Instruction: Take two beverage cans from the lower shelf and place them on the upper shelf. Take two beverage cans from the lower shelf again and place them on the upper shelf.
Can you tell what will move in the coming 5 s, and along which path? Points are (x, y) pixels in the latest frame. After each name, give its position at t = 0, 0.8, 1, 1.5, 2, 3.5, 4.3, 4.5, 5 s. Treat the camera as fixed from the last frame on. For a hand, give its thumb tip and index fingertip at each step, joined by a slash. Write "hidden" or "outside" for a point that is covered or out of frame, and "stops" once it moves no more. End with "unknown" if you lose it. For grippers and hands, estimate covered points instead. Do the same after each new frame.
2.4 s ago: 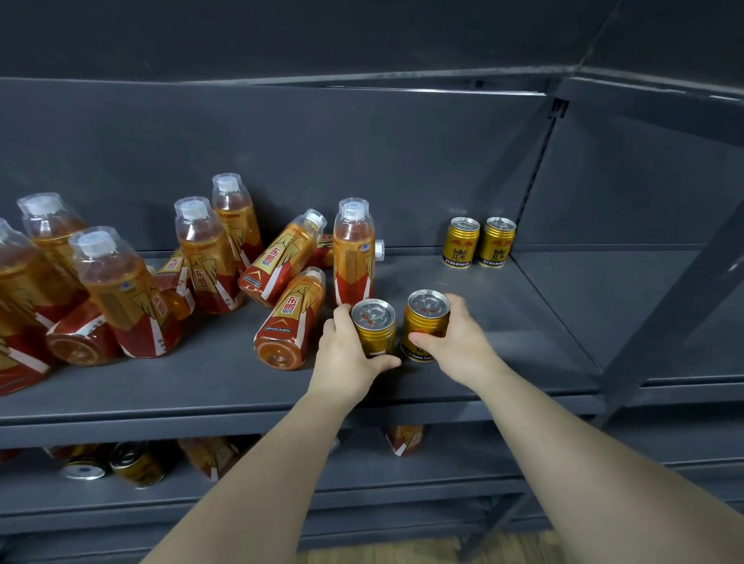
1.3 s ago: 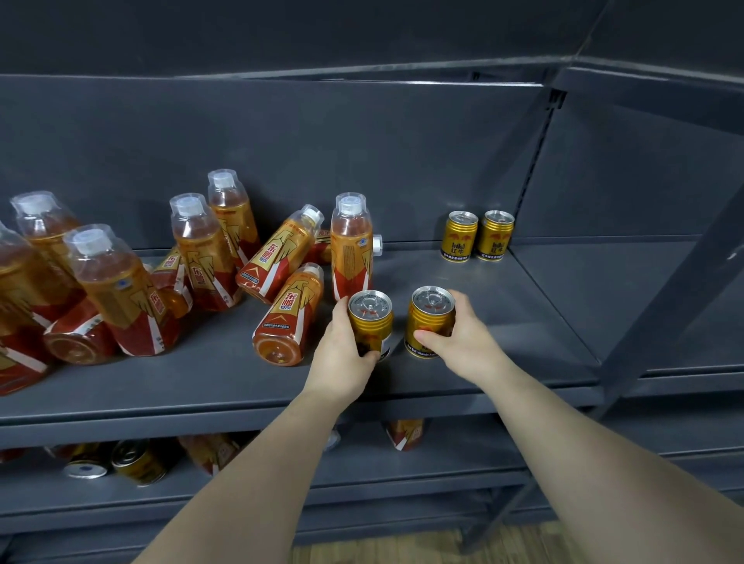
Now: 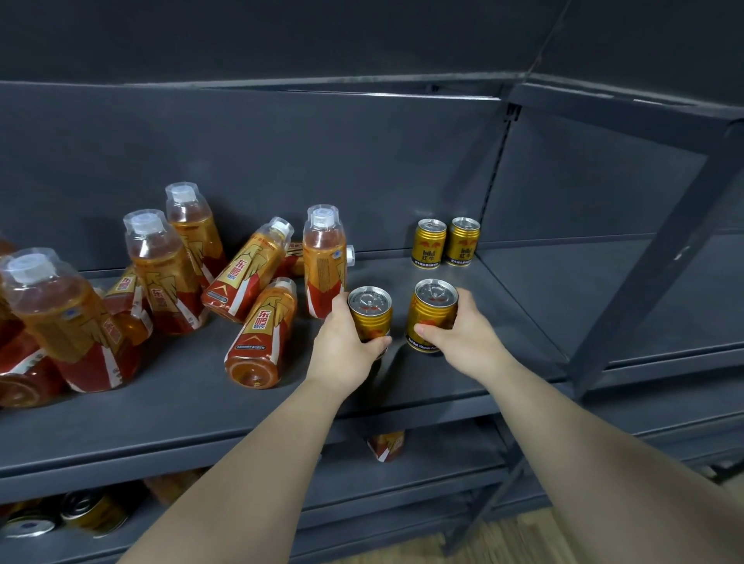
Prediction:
gold beverage can: (370, 315) (432, 257) (433, 253) (437, 252) (439, 253) (440, 255) (437, 261) stops
gold beverage can: (431, 314) (477, 257) stops
left hand: (391, 337)/(352, 290) (449, 273)/(419, 243) (450, 268)/(419, 241) (455, 266)/(421, 240) (456, 267)/(422, 240) (457, 274)/(420, 243) (412, 318)/(385, 288) (402, 343)/(377, 302) (388, 413)/(361, 357)
right hand: (416, 325)/(443, 287) (465, 267)/(486, 242) (464, 260)/(481, 237) (468, 261)/(485, 238) (463, 263)/(488, 237) (476, 276)/(498, 251) (431, 308)/(443, 284) (416, 330)/(429, 303) (406, 393)/(423, 352)

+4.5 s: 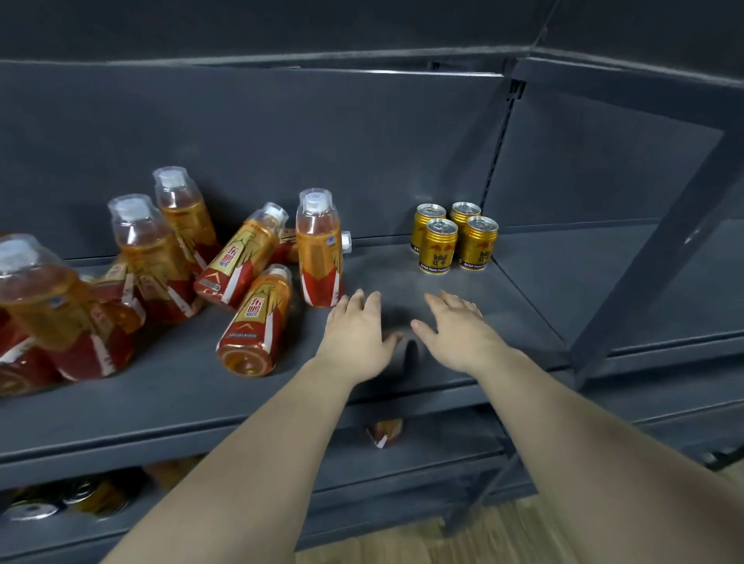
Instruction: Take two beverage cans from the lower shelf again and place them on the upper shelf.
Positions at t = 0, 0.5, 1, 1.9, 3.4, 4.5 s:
gold beverage can: (35, 504) (35, 504) (35, 504) (35, 504) (35, 504) (44, 467)
left hand: (399, 330)/(374, 288) (383, 401)/(356, 344) outside/(284, 508) outside outside (67, 481)/(33, 468)
right hand: (414, 317)/(427, 290) (402, 381)/(420, 340) (382, 548)/(394, 473) outside outside/(92, 523) (82, 513)/(93, 458)

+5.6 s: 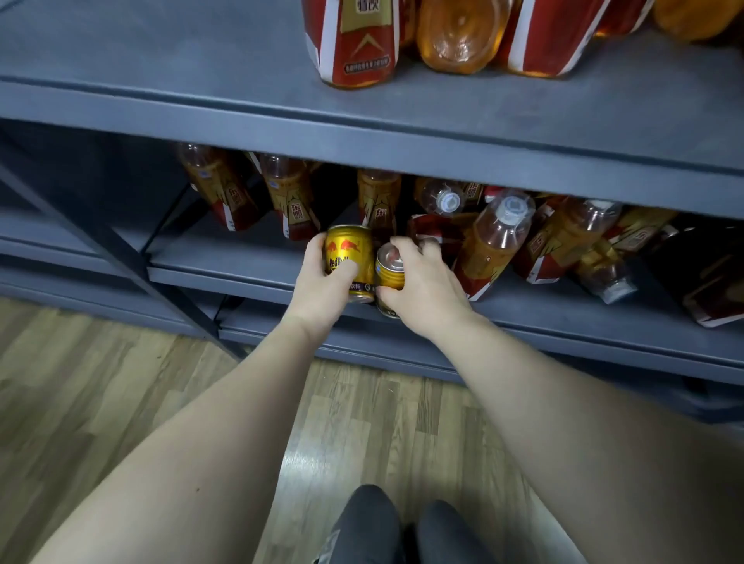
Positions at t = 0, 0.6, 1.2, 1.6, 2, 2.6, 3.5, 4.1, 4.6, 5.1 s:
gold beverage can: (350, 261) (362, 300) (456, 246) (734, 99) outside outside outside outside outside outside
gold beverage can: (392, 274) (425, 305) (556, 272) outside outside outside outside outside outside outside
left hand: (351, 261)/(337, 233) (402, 310)/(350, 258) (521, 254)/(438, 171) outside outside outside outside outside outside outside
right hand: (379, 288)/(391, 238) (409, 318)/(422, 248) (546, 282)/(573, 173) outside outside outside outside outside outside outside

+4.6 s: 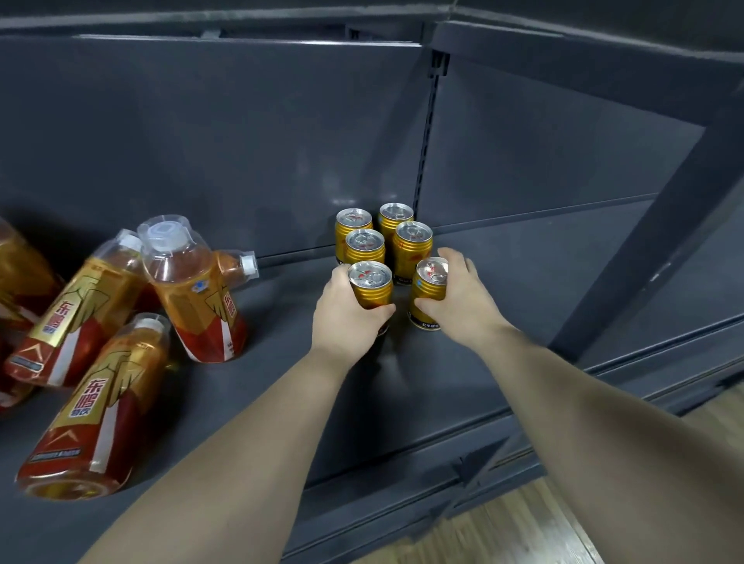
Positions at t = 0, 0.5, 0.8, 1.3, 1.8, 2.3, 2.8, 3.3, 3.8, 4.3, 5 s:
gold beverage can: (430, 292) (421, 276) stops
left hand: (395, 303)/(358, 267) (397, 299)/(356, 262) (403, 296)/(360, 263) (404, 298)/(359, 262) (396, 313)/(353, 267) (389, 304)/(354, 264) (398, 304)/(356, 266) (395, 302)/(354, 266) (395, 301)/(354, 266) (395, 303)/(352, 266) (382, 319)/(332, 276)
right hand: (419, 299)/(439, 249) (404, 289)/(441, 237) (406, 288)/(437, 245) (409, 289)/(436, 246) (412, 304)/(452, 251) (413, 290)/(439, 254) (411, 292)/(440, 255) (410, 291)/(439, 255) (410, 292)/(439, 255) (410, 292)/(439, 256) (416, 315)/(445, 288)

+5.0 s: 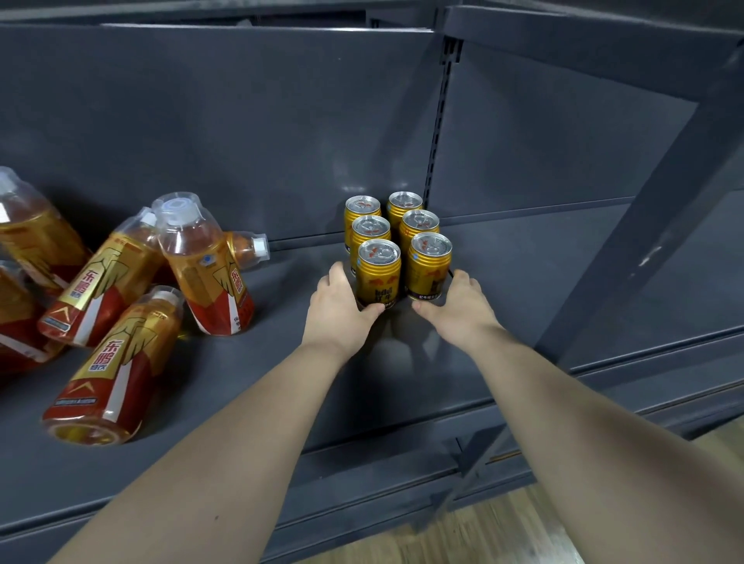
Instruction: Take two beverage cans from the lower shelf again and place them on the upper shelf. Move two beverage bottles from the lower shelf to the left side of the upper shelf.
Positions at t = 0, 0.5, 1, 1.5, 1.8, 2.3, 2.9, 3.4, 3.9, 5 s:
amber drink bottle with red and gold label: (117, 367) (117, 367) (117, 367) (117, 367) (117, 367) (117, 367) (117, 367) (117, 367) (117, 367) (146, 347)
left hand: (382, 302)/(336, 259) (368, 326)/(337, 302) (335, 362)/(298, 323) (250, 440)/(220, 383) (134, 548)/(116, 468) outside outside outside (60, 433)/(35, 377) (165, 348)/(118, 305)
right hand: (416, 301)/(448, 276) (405, 326)/(428, 293) (356, 354)/(373, 310) (284, 401)/(316, 348) (194, 486)/(247, 410) outside/(69, 523) outside (56, 557)/(132, 453) (142, 406)/(186, 349) (185, 294)/(233, 259)

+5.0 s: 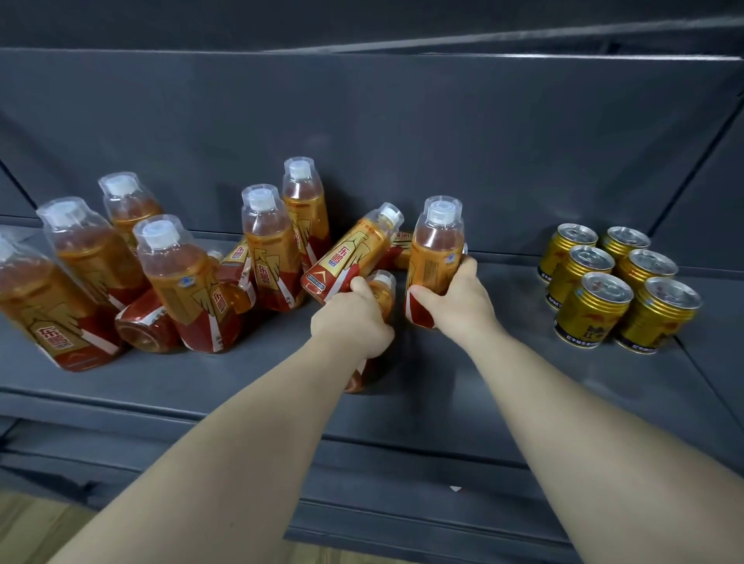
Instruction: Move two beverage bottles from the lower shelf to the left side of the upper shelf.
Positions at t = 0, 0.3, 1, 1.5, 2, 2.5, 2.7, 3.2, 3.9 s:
amber drink bottle with red and gold label: (371, 320) (376, 313) (351, 292) (344, 309) (345, 298) (348, 291) (349, 291) (349, 288) (325, 295)
amber drink bottle with red and gold label: (435, 261) (438, 264) (433, 288) (436, 288) (439, 293) (437, 295) (438, 295) (437, 296) (419, 302)
left hand: (387, 325)/(356, 279) (394, 319)/(359, 274) (387, 309)/(331, 251) (378, 343)/(324, 269) (376, 340)/(326, 274) (378, 334)/(326, 273) (377, 334)/(324, 275) (376, 327)/(326, 271) (356, 330)/(301, 274)
right hand: (413, 284)/(451, 262) (414, 285)/(454, 260) (403, 306)/(454, 280) (409, 326)/(455, 283) (406, 337)/(458, 295) (402, 320)/(453, 295) (403, 321)/(454, 296) (401, 322)/(451, 303) (383, 325)/(434, 306)

